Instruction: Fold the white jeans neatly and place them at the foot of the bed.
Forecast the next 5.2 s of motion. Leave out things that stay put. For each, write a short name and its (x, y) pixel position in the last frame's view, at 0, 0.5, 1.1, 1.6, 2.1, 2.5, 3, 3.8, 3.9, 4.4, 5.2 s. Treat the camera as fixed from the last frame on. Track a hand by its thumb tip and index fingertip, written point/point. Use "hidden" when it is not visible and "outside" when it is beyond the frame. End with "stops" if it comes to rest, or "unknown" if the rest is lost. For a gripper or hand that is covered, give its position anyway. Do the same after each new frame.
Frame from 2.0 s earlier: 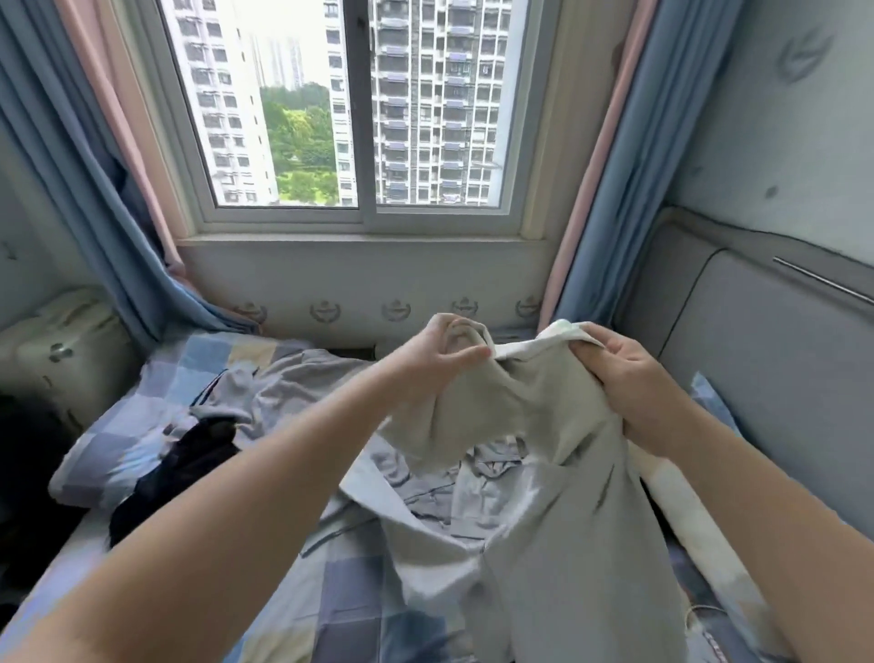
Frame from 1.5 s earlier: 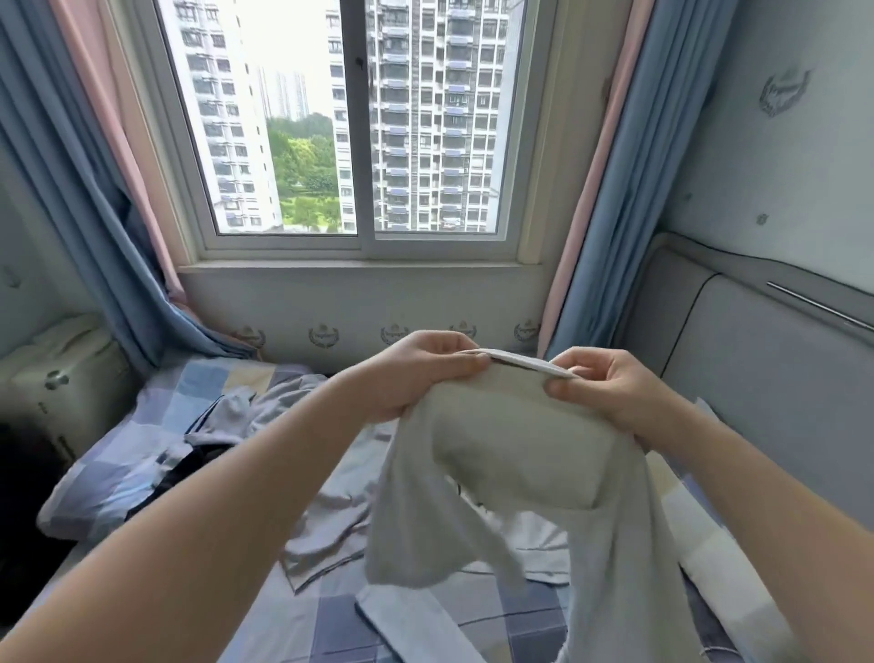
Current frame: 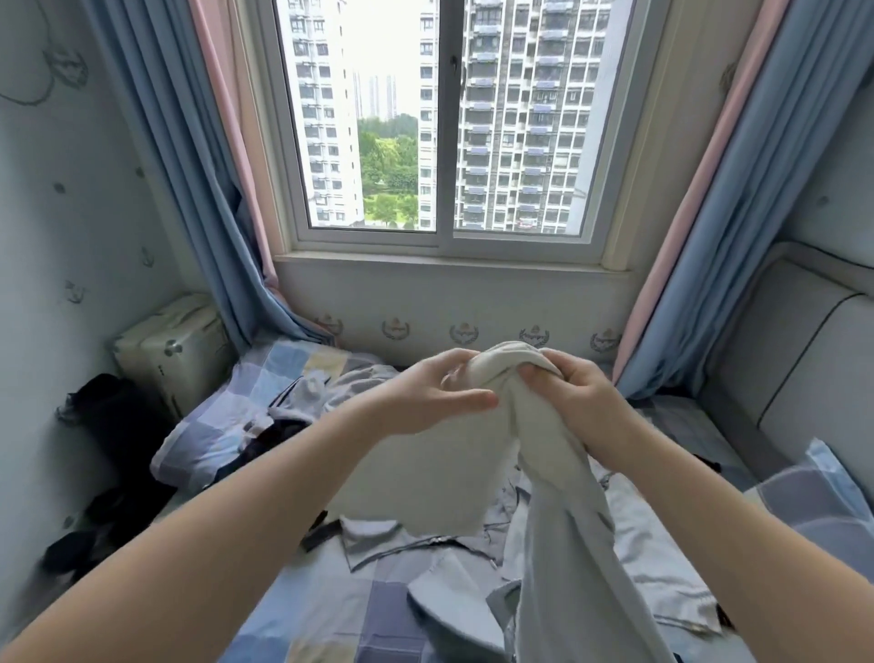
white jeans: (526, 478) (493, 533) (499, 588) (526, 586) (435, 606) (451, 588) (517, 636) (504, 611) (520, 643) (547, 641) (448, 599)
left hand: (494, 399)/(488, 375) (482, 381)/(493, 383) (503, 492)/(499, 478) (462, 440)/(461, 451) (498, 430)/(492, 445) (463, 440)/(458, 458) (504, 542)/(491, 530) (429, 481)/(430, 477) (458, 508)/(460, 504) (466, 551)/(458, 569) (454, 463)/(468, 468)
right hand: (522, 365)/(507, 373) (517, 519)/(512, 512) (519, 416)/(511, 450) (539, 447)/(537, 444) (465, 515)/(482, 508) (517, 546)/(525, 559) (487, 498)/(494, 516) (524, 552)/(516, 561) (519, 529)/(506, 539) (560, 506)/(540, 507) (476, 558)/(490, 531)

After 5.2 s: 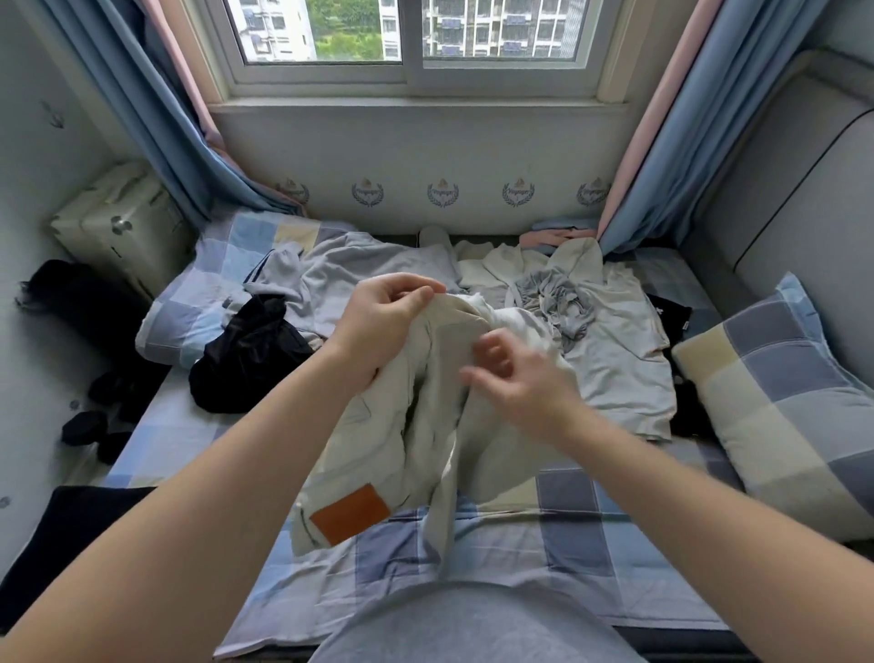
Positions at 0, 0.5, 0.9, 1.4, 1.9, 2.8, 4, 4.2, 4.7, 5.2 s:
white jeans: (430, 410) (431, 420) (499, 375) (486, 426) (435, 442) (467, 442) (422, 319) (407, 208) (389, 67) (402, 73)
left hand: (430, 289)/(444, 292) (399, 305)/(399, 308) (480, 378)/(458, 354) (437, 306)/(436, 330) (446, 376)/(428, 342) (290, 413)/(301, 415) (240, 206)/(240, 220) outside outside outside
right hand: (457, 376)/(470, 354) (491, 338)/(508, 362) (508, 273)/(492, 297) (554, 310)/(568, 307) (458, 340)/(459, 340) (625, 365)/(605, 365) (612, 193)/(612, 206) outside outside outside

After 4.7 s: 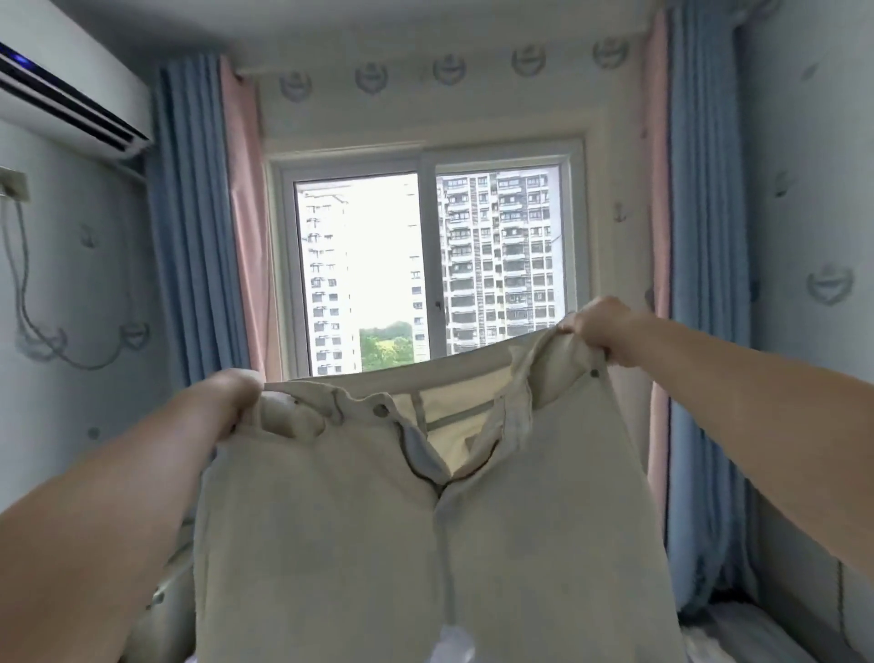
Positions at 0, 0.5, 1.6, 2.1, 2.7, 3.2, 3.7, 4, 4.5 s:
white jeans: (437, 526) (447, 541) (336, 519) (193, 472) hidden hidden outside outside outside
left hand: (249, 386)/(260, 403) (372, 422)/(393, 408) (343, 372)/(350, 365) (233, 320)/(245, 341) outside/(8, 319) outside (287, 503)/(283, 541) (349, 610)/(342, 632) outside
right hand: (558, 327)/(563, 334) (480, 378)/(477, 391) (420, 406)/(398, 439) (371, 334)/(380, 334) (345, 196)/(361, 188) outside (451, 471)/(466, 475) (456, 608)/(457, 611) outside/(437, 650)

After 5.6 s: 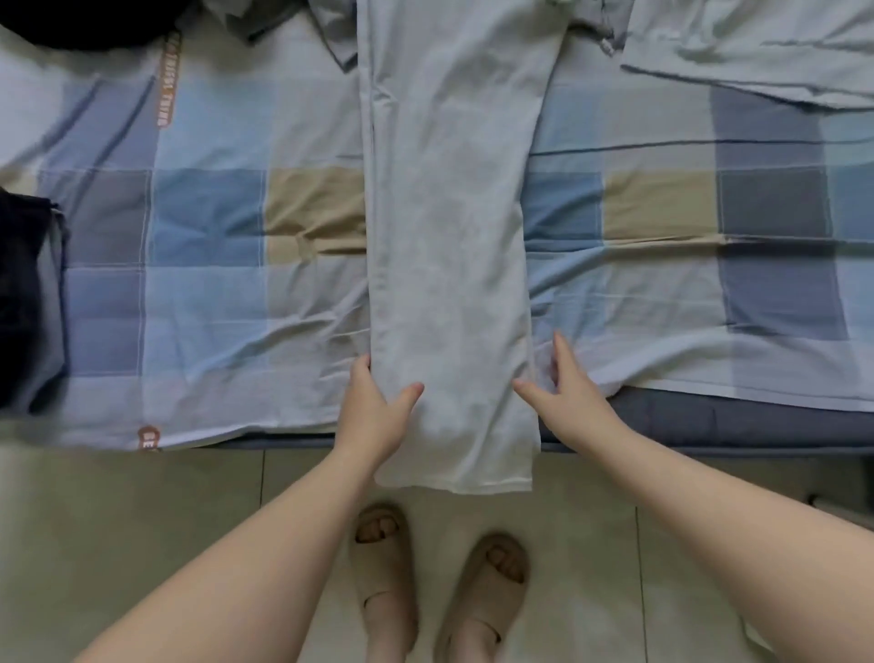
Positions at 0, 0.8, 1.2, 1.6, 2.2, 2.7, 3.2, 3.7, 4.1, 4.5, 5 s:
white jeans: (451, 246) (426, 253) hidden hidden hidden (419, 119) (466, 230) (462, 246) (459, 257) (461, 280) (459, 300)
left hand: (418, 383)/(378, 356) (343, 549)/(351, 569) outside unknown
right hand: (509, 376)/(553, 326) (542, 552)/(538, 550) unknown

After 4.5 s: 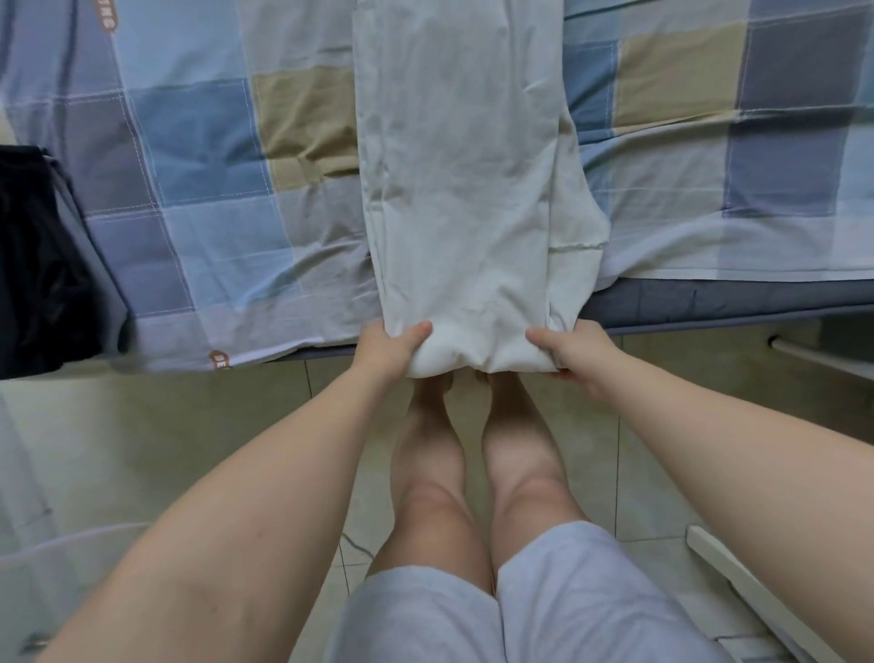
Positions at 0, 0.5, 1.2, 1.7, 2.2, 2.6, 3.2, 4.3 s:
white jeans: (471, 191) (478, 241) (478, 150) (465, 156) (459, 166) (463, 213) (65, 298) outside
left hand: (429, 324)/(410, 320) (423, 367)/(408, 383) (456, 91)/(422, 63) (450, 139)/(429, 80) (411, 132)/(363, 135) (364, 148)/(341, 173) outside outside
right hand: (525, 332)/(536, 324) (573, 355)/(577, 358) (502, 77)/(530, 40) (480, 138)/(498, 79) (514, 155)/(537, 142) (541, 160)/(544, 149) outside outside

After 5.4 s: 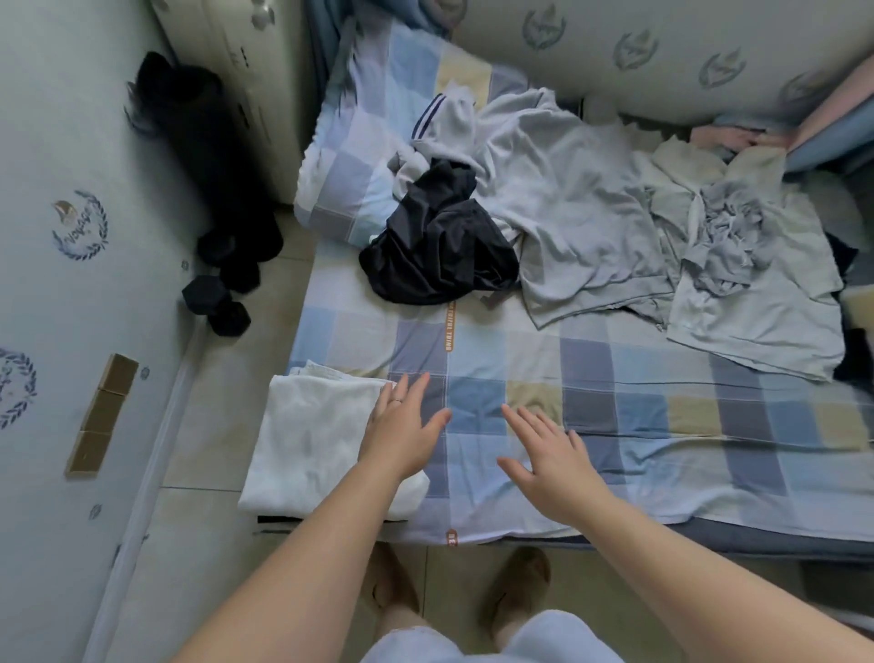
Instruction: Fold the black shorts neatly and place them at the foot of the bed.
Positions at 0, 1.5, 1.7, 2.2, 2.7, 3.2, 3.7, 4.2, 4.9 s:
black shorts: (440, 243) (440, 243) (440, 243) (451, 240) (571, 300) (813, 413) (781, 466) (705, 402) outside
left hand: (444, 406)/(424, 369) (476, 253)/(465, 227) (470, 229)/(454, 200) (483, 258)/(480, 267) (579, 259)/(582, 275) (814, 288)/(776, 331) (858, 362)/(862, 385) (763, 251)/(776, 277) outside
right hand: (499, 451)/(504, 399) (498, 275)/(516, 257) (489, 250)/(515, 235) (525, 268)/(540, 268) (656, 298)/(664, 296) outside (867, 462)/outside outside outside

